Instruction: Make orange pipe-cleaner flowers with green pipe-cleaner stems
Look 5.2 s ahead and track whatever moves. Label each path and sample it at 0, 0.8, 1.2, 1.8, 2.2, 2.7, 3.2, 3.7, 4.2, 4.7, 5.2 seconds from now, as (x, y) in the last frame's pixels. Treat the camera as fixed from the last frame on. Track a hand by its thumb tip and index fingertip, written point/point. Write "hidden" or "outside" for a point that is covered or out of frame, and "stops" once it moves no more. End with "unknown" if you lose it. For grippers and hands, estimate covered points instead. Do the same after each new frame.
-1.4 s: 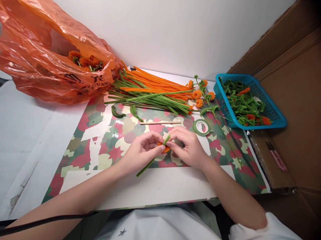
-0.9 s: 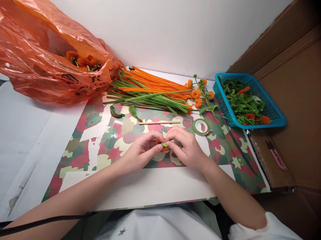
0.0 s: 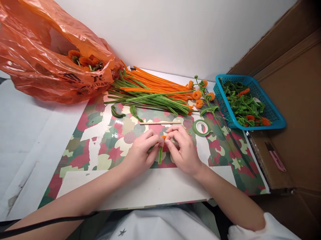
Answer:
orange pipe-cleaner flower with green stem: (162, 143) (167, 138) (167, 137) (166, 138) (163, 143) (163, 146) (163, 144) (166, 141) (160, 137) (162, 139) (162, 144)
left hand: (156, 143)/(162, 150) (162, 140)/(161, 145) (165, 142)/(164, 150) (167, 141)/(161, 136) (166, 142)/(163, 143) (165, 146)/(162, 147) (163, 143)/(162, 144) (162, 144)/(165, 143) (161, 136)/(158, 133) (163, 140)/(165, 132) (162, 144)/(167, 139)
right hand: (168, 140)/(166, 144) (169, 135)/(171, 142) (171, 134)/(171, 141) (169, 134)/(169, 142) (169, 141)/(165, 142) (171, 142)/(165, 145) (168, 141)/(166, 143) (167, 137)/(168, 147) (163, 146)/(163, 137) (169, 140)/(169, 141) (167, 145)/(168, 145)

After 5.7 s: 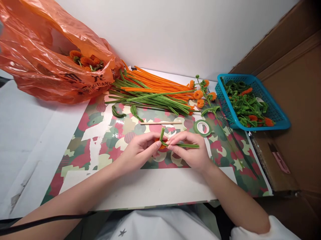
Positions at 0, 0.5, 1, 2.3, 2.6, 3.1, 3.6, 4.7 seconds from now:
orange pipe-cleaner flower with green stem: (163, 144) (163, 145) (163, 145) (164, 146) (159, 134) (164, 139) (164, 141) (163, 138)
left hand: (163, 143)/(167, 144) (163, 145)/(170, 146) (165, 144)/(169, 145) (165, 146)/(172, 144) (160, 137)/(162, 130) (164, 145)/(167, 136) (165, 145)/(166, 137) (161, 137)/(154, 145)
right hand: (168, 146)/(171, 147) (169, 144)/(172, 143) (167, 148)/(169, 148) (169, 146)/(175, 139) (169, 138)/(183, 134) (167, 140)/(172, 135) (170, 141)/(163, 144) (165, 141)/(168, 141)

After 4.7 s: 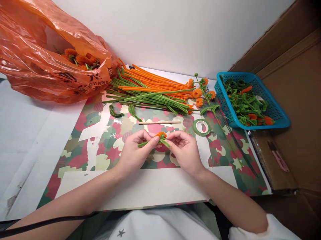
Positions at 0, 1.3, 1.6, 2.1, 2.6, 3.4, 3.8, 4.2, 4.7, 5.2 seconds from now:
left hand: (160, 137)/(152, 145) (160, 136)/(149, 145) (158, 138)/(150, 148) (158, 145)/(154, 156) (160, 135)/(152, 143) (160, 134)/(152, 139) (165, 145)/(160, 138) (165, 145)/(159, 142) (164, 142)/(159, 138) (164, 146)/(162, 137)
right hand: (164, 141)/(166, 140) (168, 138)/(163, 141) (169, 139)/(164, 142) (164, 145)/(164, 147) (167, 137)/(168, 140) (165, 141)/(165, 141) (167, 143)/(165, 145) (167, 144)/(163, 147) (173, 141)/(167, 142) (166, 143)/(169, 143)

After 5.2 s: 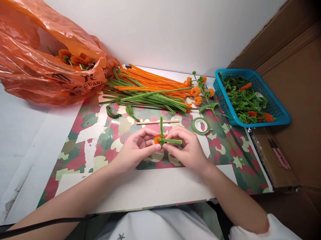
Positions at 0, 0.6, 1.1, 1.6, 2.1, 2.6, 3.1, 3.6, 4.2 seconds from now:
left hand: (162, 146)/(159, 138) (160, 143)/(157, 139) (160, 139)/(158, 145) (160, 141)/(161, 146) (164, 138)/(161, 143) (162, 137)/(155, 136) (156, 139)/(155, 143) (162, 141)/(159, 135) (165, 146)/(161, 141)
right hand: (163, 144)/(167, 144) (163, 144)/(168, 146) (166, 141)/(165, 147) (166, 140)/(168, 145) (164, 137)/(168, 141) (161, 142)/(163, 136) (165, 139)/(165, 135) (161, 143)/(165, 128) (166, 143)/(166, 145)

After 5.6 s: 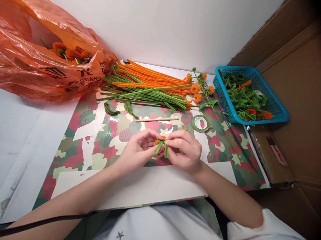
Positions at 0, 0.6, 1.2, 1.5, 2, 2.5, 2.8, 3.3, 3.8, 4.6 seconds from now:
orange pipe-cleaner flower with green stem: (162, 143) (159, 145) (162, 142) (161, 144) (161, 139) (161, 138) (160, 141) (161, 140) (159, 137) (160, 144)
left hand: (168, 148)/(161, 142) (167, 150)/(162, 142) (163, 142)/(162, 139) (163, 143)/(162, 140) (158, 143)/(157, 142) (159, 141)/(155, 139) (164, 142)/(154, 140) (156, 143)/(157, 145) (161, 139)/(154, 137) (164, 144)/(156, 142)
right hand: (168, 143)/(164, 149) (169, 145)/(163, 149) (171, 140)/(166, 140) (168, 142)/(168, 146) (167, 140)/(169, 146) (164, 139)/(168, 143) (167, 143)/(163, 147) (164, 138)/(165, 144) (168, 136)/(168, 137) (166, 139)/(165, 144)

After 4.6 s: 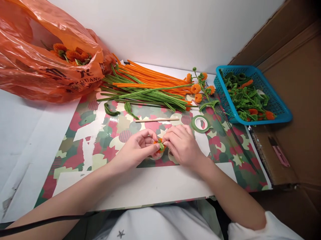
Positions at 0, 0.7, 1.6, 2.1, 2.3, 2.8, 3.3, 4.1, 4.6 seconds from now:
orange pipe-cleaner flower with green stem: (160, 145) (160, 141) (160, 141) (162, 139) (164, 136) (161, 136) (159, 137) (159, 142) (160, 153)
left hand: (164, 145)/(156, 143) (158, 143)/(155, 144) (159, 139)/(155, 140) (161, 141)/(158, 139) (163, 143)/(161, 140) (159, 141)/(157, 141) (161, 140)/(153, 141) (160, 146)/(154, 143) (161, 151)/(160, 150)
right hand: (165, 140)/(164, 144) (164, 141)/(166, 143) (169, 135)/(167, 136) (162, 148)/(163, 147) (161, 145)/(162, 143) (165, 142)/(168, 137) (159, 147)/(160, 140) (165, 142)/(161, 138) (167, 150)/(156, 138)

